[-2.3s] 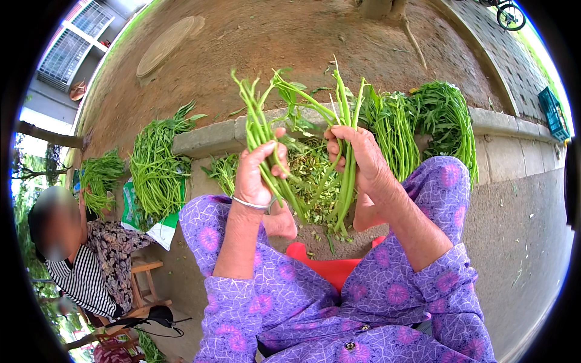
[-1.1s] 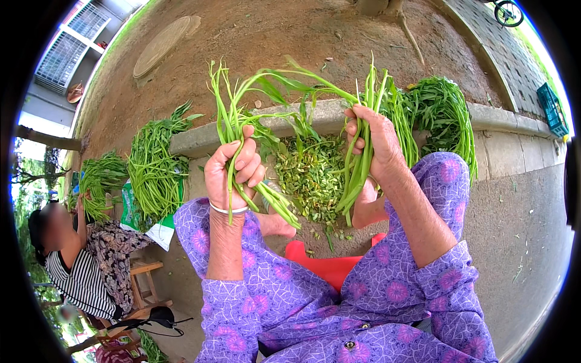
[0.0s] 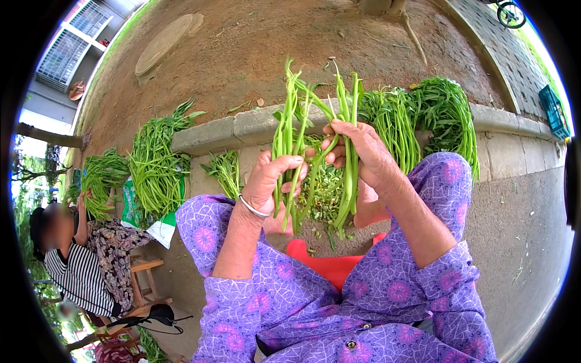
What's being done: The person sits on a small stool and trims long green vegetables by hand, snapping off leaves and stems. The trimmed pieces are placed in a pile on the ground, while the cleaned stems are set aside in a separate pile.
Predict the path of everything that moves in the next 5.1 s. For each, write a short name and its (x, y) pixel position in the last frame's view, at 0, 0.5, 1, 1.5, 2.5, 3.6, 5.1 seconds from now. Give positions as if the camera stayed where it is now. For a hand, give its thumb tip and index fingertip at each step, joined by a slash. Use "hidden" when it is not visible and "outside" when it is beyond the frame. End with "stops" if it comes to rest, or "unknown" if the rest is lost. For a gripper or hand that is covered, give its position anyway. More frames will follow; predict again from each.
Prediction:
bunch of green water spinach stems: (287, 150) (296, 151) (259, 152) (252, 147) (239, 149) (259, 139) (263, 143)
smaller bunch of green water spinach stems: (349, 152) (347, 154) (348, 155) (325, 168) (351, 139) (326, 162) (316, 152)
left hand: (299, 157)/(308, 156) (314, 165)/(318, 164) (260, 134)/(266, 131) (256, 130)/(258, 128) (242, 129)/(242, 130) (272, 129)/(275, 131) (272, 134)/(276, 136)
right hand: (336, 121)/(327, 132) (334, 119)/(324, 132) (322, 141)/(331, 146) (298, 170)/(296, 182) (326, 140)/(321, 149) (303, 171)/(302, 182) (303, 171)/(304, 174)

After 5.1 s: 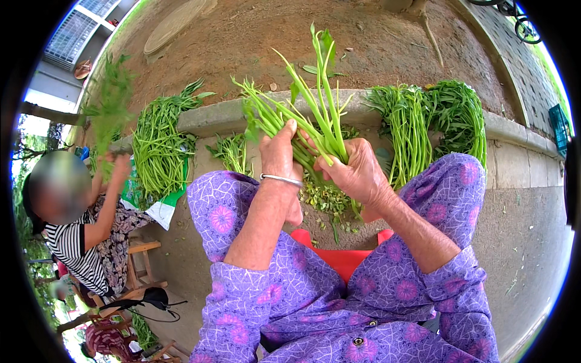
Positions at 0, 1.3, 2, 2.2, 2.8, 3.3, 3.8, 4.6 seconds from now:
bunch of green water spinach stems: (280, 127) (271, 121) (278, 119) (279, 121) (286, 126) (291, 131) (271, 144) (255, 138)
smaller bunch of green water spinach stems: (336, 141) (355, 145) (350, 145) (347, 146) (344, 149) (336, 147) (362, 151) (339, 150)
left hand: (290, 119)/(294, 121) (281, 108)/(286, 108) (287, 108)/(296, 107) (286, 109)/(297, 109) (294, 113)/(306, 117) (299, 119)/(307, 122) (255, 115)/(263, 113) (235, 114)/(244, 113)
right hand: (322, 159)/(321, 163) (332, 154)/(329, 160) (328, 157)/(329, 166) (326, 161)/(326, 168) (326, 166)/(328, 172) (327, 170)/(329, 174) (341, 137)/(334, 145) (322, 173)/(327, 180)

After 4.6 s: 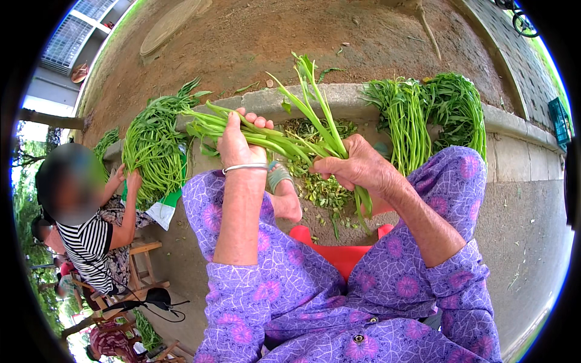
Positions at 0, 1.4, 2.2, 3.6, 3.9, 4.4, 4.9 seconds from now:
bunch of green water spinach stems: (252, 134) (257, 133) (271, 116) (320, 125) (324, 129) (316, 131) (303, 132)
smaller bunch of green water spinach stems: (337, 145) (344, 132) (371, 124) (364, 140) (372, 138) (361, 127) (360, 127)
left hand: (232, 111)/(241, 110) (242, 107)/(252, 105) (276, 101)/(287, 103) (338, 144)/(344, 146) (344, 144)/(350, 141) (335, 134)/(344, 137) (325, 127)/(329, 133)
right hand: (320, 168)/(326, 176) (330, 150)/(332, 151) (348, 121)/(349, 130) (348, 114)/(341, 129) (353, 117)/(349, 126) (340, 129)/(341, 137) (345, 124)/(337, 138)

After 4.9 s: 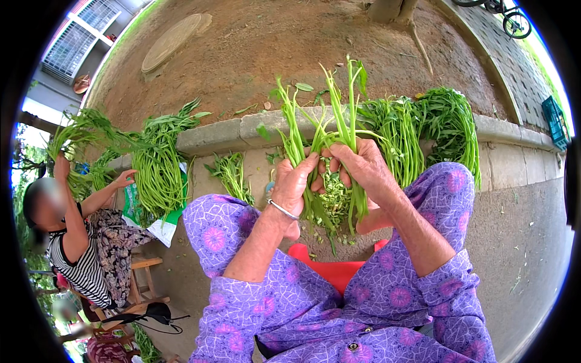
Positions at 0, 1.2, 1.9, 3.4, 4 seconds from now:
bunch of green water spinach stems: (298, 156) (267, 153) (274, 151) (298, 146) (312, 160)
smaller bunch of green water spinach stems: (350, 150) (363, 156) (358, 149) hidden hidden
left hand: (318, 151)/(322, 156) (264, 132)/(276, 133) (278, 134)/(289, 138) (299, 142)/(309, 141) (315, 148)/(319, 152)
right hand: (336, 148)/(330, 161) (356, 128)/(342, 146) (345, 135)/(331, 137) (310, 168)/(308, 180) (325, 150)/(315, 182)

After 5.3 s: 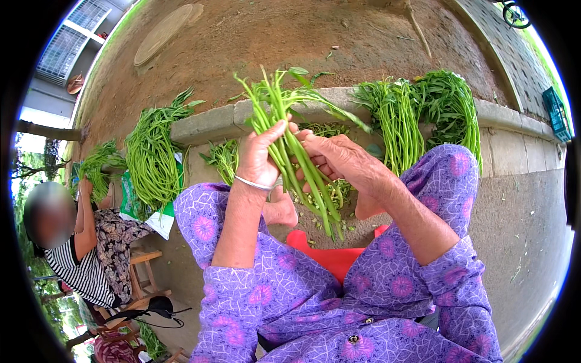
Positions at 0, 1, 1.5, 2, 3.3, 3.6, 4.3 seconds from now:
bunch of green water spinach stems: (286, 150) (248, 151) (246, 153) (241, 145) (245, 143) (245, 143) (241, 151)
left hand: (282, 120)/(291, 115) (210, 123)/(218, 122) (206, 126)/(214, 126) (202, 128)/(207, 126) (203, 126)/(214, 124) (203, 127)/(213, 125) (202, 127)/(210, 127)
right hand: (308, 144)/(302, 170) (312, 179)/(313, 192) (322, 172)/(328, 175) (339, 150)/(344, 156) (319, 174)/(323, 174) (318, 175)/(325, 176) (315, 188)/(321, 191)

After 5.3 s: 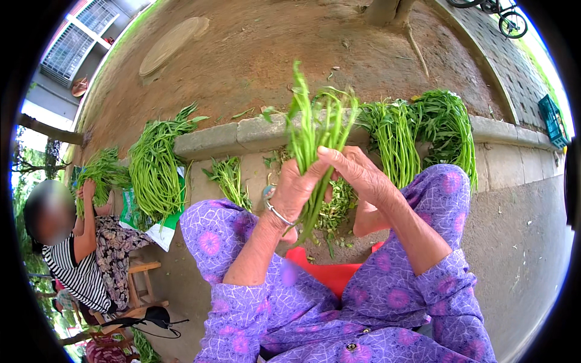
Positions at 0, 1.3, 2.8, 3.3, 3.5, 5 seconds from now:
bunch of green water spinach stems: (316, 154) (357, 156) (333, 164) (322, 161) (324, 162) (324, 172)
left hand: (329, 157)/(333, 165) (337, 176)/(336, 180) (345, 186)/(345, 185) (337, 174)/(339, 173) (339, 173)/(339, 174) (321, 156)/(339, 159)
right hand: (323, 152)/(316, 162) (353, 130)/(337, 125) (374, 103)/(352, 107) (371, 117)/(366, 118) (355, 129)/(350, 128) (331, 155)/(335, 161)

